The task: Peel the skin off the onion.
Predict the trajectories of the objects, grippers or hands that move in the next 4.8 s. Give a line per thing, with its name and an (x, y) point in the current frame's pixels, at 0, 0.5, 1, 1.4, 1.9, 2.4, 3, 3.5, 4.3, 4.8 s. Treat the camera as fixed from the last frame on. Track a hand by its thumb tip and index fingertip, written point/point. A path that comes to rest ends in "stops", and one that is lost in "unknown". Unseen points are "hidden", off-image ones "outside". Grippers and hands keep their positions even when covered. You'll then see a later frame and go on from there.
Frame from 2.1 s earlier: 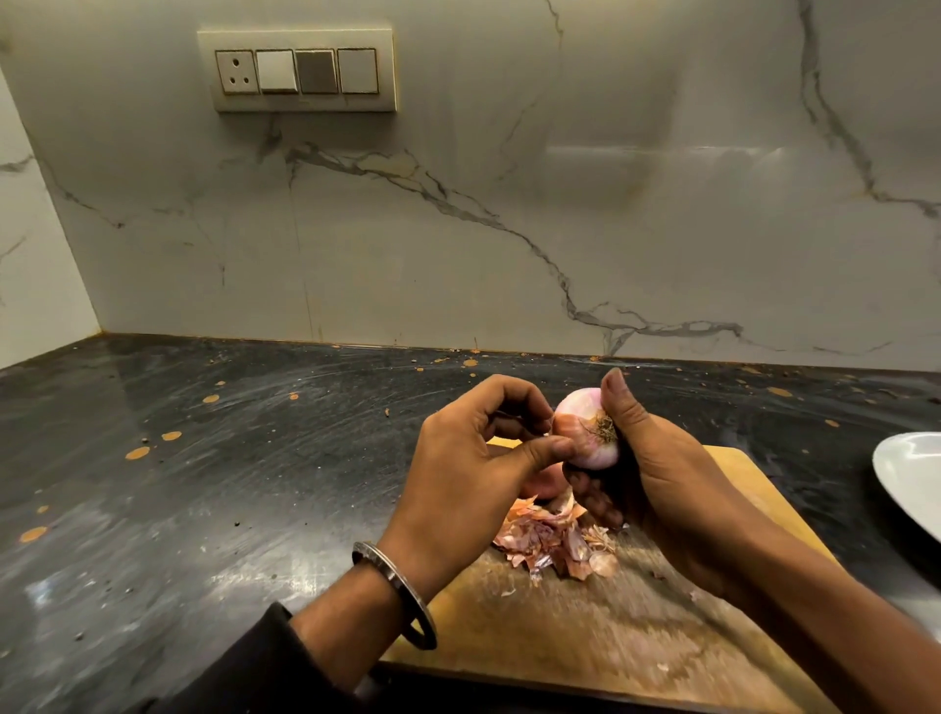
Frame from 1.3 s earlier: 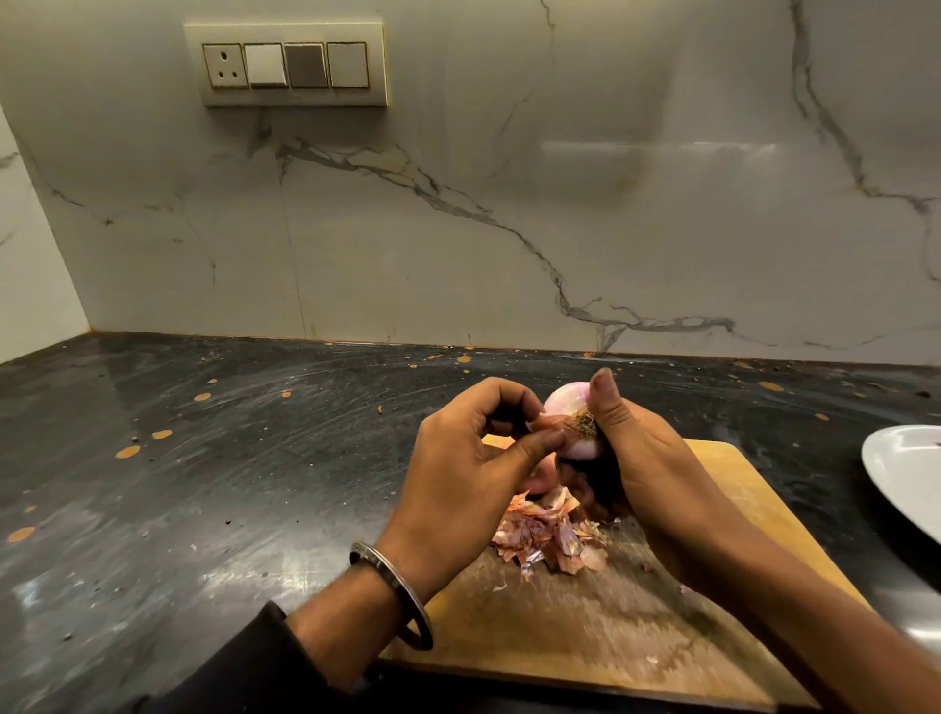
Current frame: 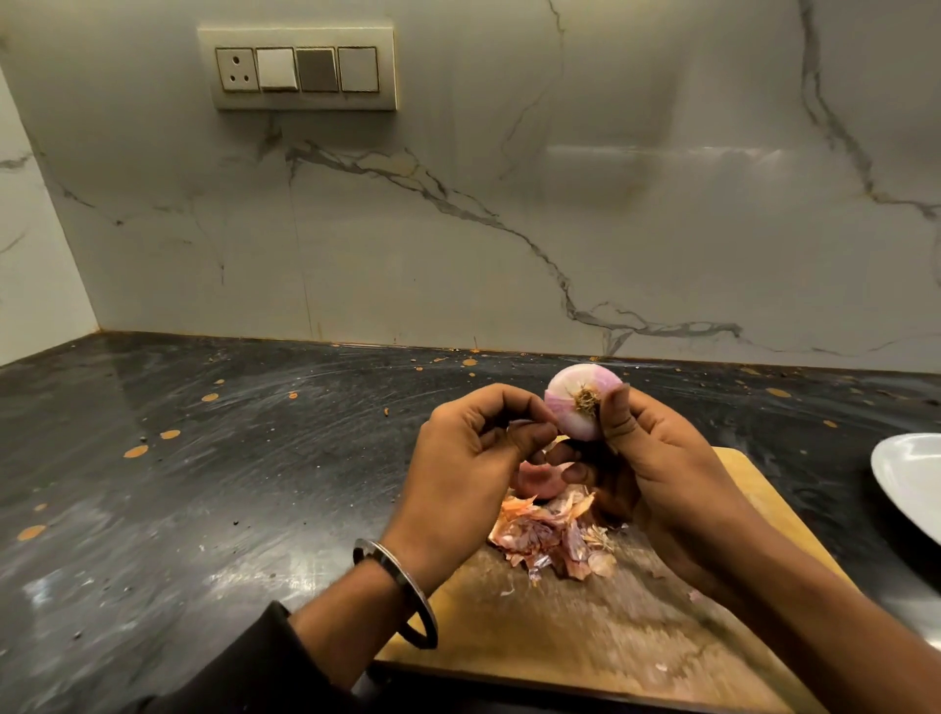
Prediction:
pale pink peeled onion: (582, 402) (577, 411) (574, 416) (571, 416) (576, 408) (600, 392) (580, 413) stops
left hand: (546, 425)/(559, 425) (558, 432)/(548, 400) (549, 434)/(545, 422) (546, 422)/(544, 426) (510, 409)/(521, 393) (517, 407)/(532, 411) (557, 428)/(548, 410) (559, 425)/(551, 404) (566, 431)/(553, 423) (530, 421)/(530, 410)
right hand: (611, 387)/(558, 395) (612, 396)/(562, 409) (595, 413)/(554, 398) (591, 399)/(546, 407) (602, 392)/(556, 387) (645, 367)/(576, 393) (609, 379)/(548, 416) (611, 383)/(559, 402) (604, 389)/(566, 398) (602, 398)/(569, 390)

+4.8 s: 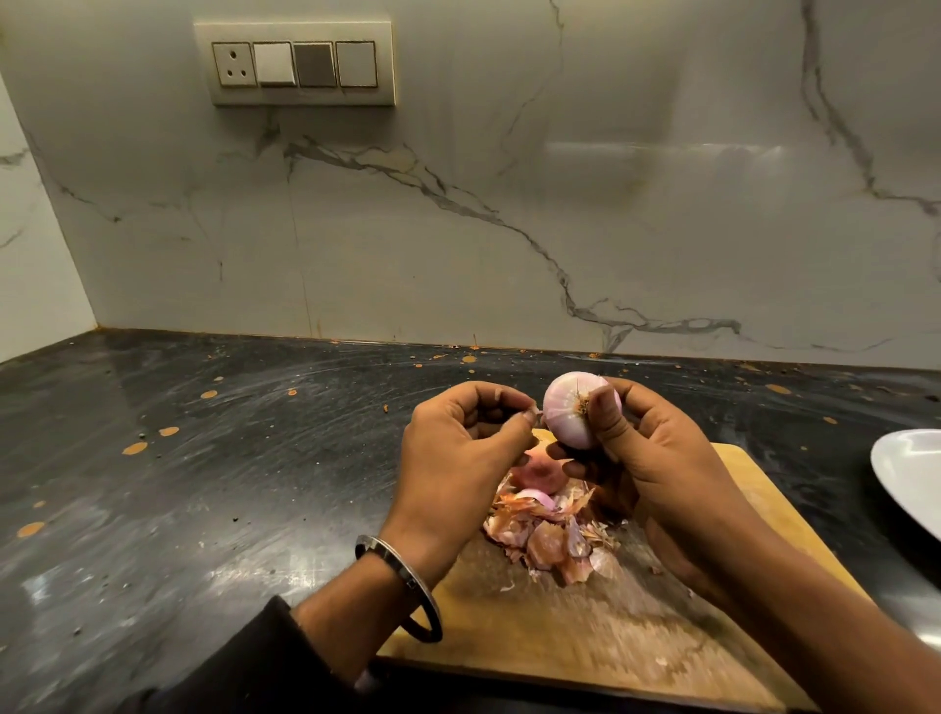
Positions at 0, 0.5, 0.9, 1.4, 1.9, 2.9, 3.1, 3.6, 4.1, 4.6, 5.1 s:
pale pink peeled onion: (578, 409) (572, 408) (569, 418) (564, 422) (564, 424) (552, 429) (553, 422) (570, 410) stops
left hand: (529, 417)/(530, 406) (538, 406)/(535, 385) (547, 420)/(550, 403) (534, 422)/(540, 410) (540, 423)/(550, 411) (531, 414)/(534, 406) (520, 409)/(530, 412) (537, 406)/(541, 406) (537, 422)/(546, 407) (523, 410)/(537, 410) (536, 405)/(544, 395)
right hand: (601, 393)/(568, 386) (593, 400)/(560, 383) (576, 416)/(554, 380) (554, 451)/(553, 383) (549, 464)/(550, 387) (535, 483)/(534, 391) (534, 477)/(536, 391) (584, 412)/(563, 376) (559, 432)/(559, 381) (574, 422)/(560, 379) (586, 410)/(556, 384)

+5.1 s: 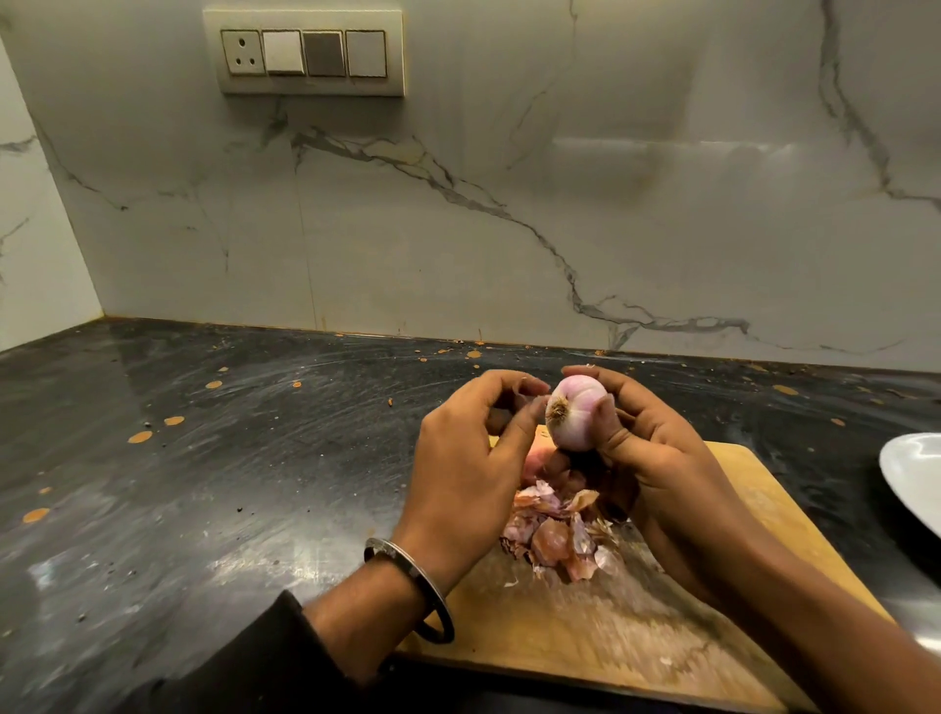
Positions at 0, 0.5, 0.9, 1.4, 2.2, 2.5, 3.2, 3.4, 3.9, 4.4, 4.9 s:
left hand: (544, 401)/(552, 391) (562, 421)/(566, 407) (537, 414)/(557, 424) (559, 414)/(557, 403) (543, 416)/(543, 418) (533, 406)/(540, 401) (545, 407)/(555, 394) (545, 414)/(554, 400) (528, 411)/(536, 424) (510, 410)/(524, 445) (552, 405)/(559, 384)
right hand: (595, 407)/(564, 380) (593, 409)/(558, 385) (590, 393)/(542, 419) (615, 372)/(553, 405) (575, 412)/(552, 387) (554, 435)/(561, 377) (568, 432)/(578, 374) (557, 440)/(571, 379) (542, 461)/(553, 386) (551, 450)/(567, 376) (551, 462)/(561, 368)

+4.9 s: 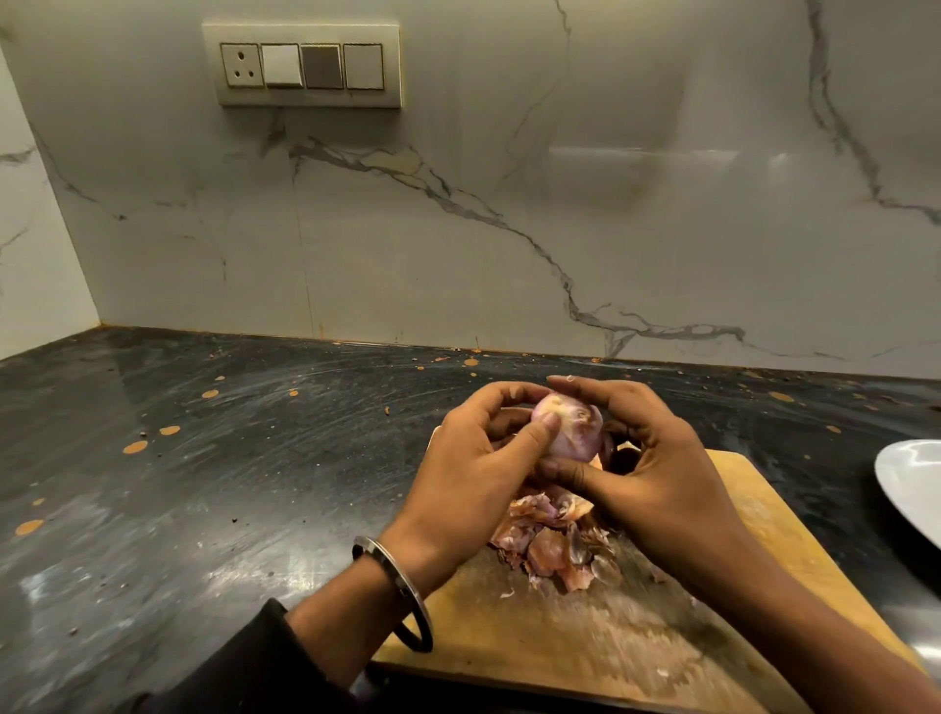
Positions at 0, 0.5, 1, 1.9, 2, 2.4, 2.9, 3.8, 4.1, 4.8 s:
pale pink peeled onion: (568, 427) (563, 428) (564, 432) (578, 412) (592, 403) (576, 419) (574, 434) (574, 444) stops
left hand: (547, 414)/(554, 394) (525, 409)/(544, 389) (530, 412)/(540, 390) (484, 400)/(500, 436) (490, 393)/(497, 447) (547, 423)/(554, 391) (556, 444)/(552, 427) (552, 452)/(550, 433) (546, 449)/(556, 441) (539, 439)/(548, 441)
right hand: (547, 472)/(556, 377) (552, 472)/(562, 381) (553, 481)/(557, 383) (584, 449)/(579, 390) (593, 438)/(592, 383) (583, 428)/(575, 387) (583, 434)/(561, 390) (581, 442)/(554, 401) (579, 436)/(550, 411) (582, 423)/(544, 433)

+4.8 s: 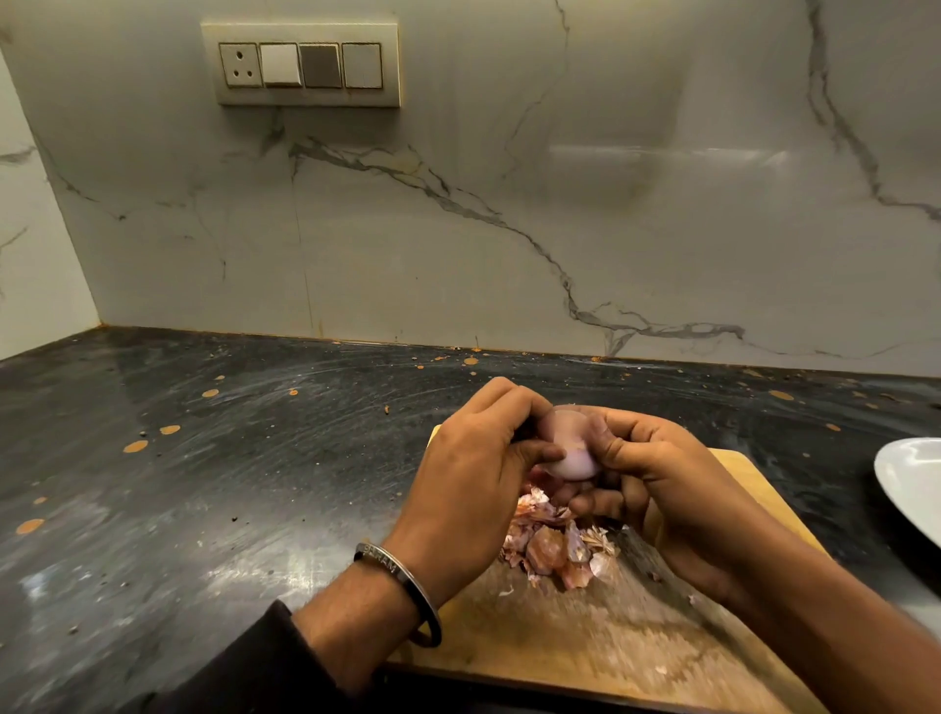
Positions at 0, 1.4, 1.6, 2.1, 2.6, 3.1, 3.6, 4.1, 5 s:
pale pink peeled onion: (570, 442) (602, 421) (596, 421) (579, 425) (586, 427) (608, 408) (589, 433) (572, 436) (566, 432)
left hand: (537, 437)/(546, 440) (567, 440)/(558, 419) (563, 440)/(563, 426) (539, 426)/(553, 428) (545, 447)/(556, 444) (540, 425)/(550, 419) (555, 422)/(564, 399) (543, 405)/(545, 408) (536, 413)/(539, 403)
right hand: (580, 421)/(543, 432) (606, 388)/(562, 390) (578, 415)/(559, 381) (563, 431)/(551, 389) (555, 464)/(576, 381) (613, 391)/(582, 354) (635, 385)/(581, 423) (584, 405)/(563, 428) (562, 437)/(539, 414)

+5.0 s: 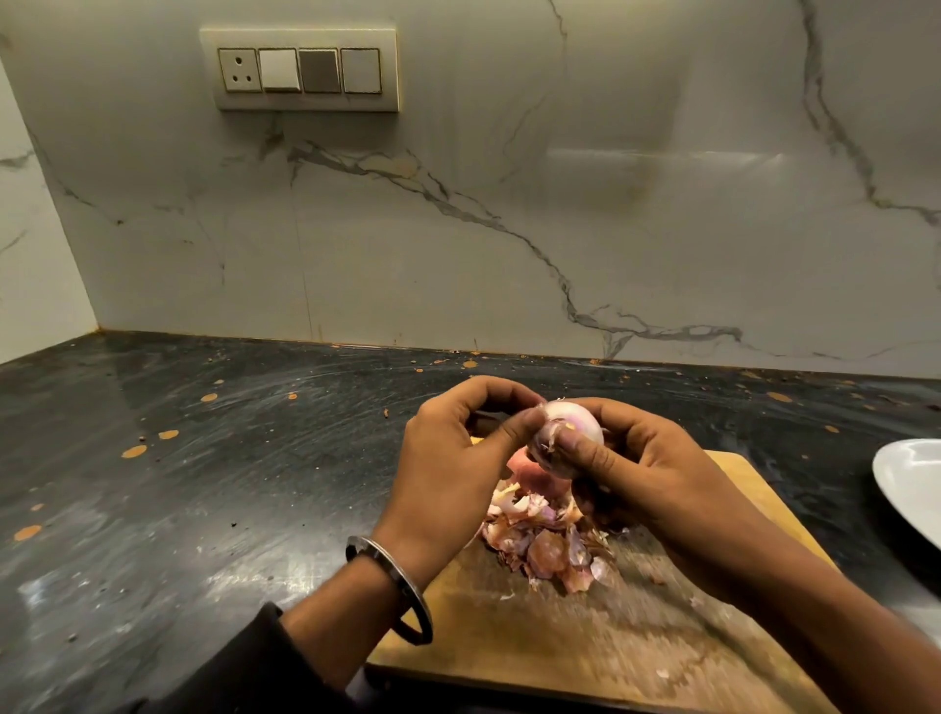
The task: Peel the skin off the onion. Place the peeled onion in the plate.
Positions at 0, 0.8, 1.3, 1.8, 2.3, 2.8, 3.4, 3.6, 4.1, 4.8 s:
pale pink peeled onion: (566, 436) (571, 435) (570, 440) (571, 434) (576, 425) (835, 481) outside outside outside outside
red unpeeled onion: (537, 474) (537, 474) (537, 474) (537, 474) (537, 474) (537, 474) (537, 474) (537, 474) (537, 474) (535, 452)
left hand: (536, 417)/(539, 406) (546, 415)/(544, 412) (542, 421)/(554, 413) (574, 459)/(557, 402) (591, 467)/(565, 392) (922, 542)/(858, 450) outside outside outside (583, 448)/(576, 410)
right hand: (563, 440)/(539, 418) (583, 413)/(550, 424) (599, 404)/(556, 431) (606, 409)/(577, 419) (607, 425)/(593, 397) (910, 530)/(884, 452) outside outside outside (620, 468)/(617, 433)

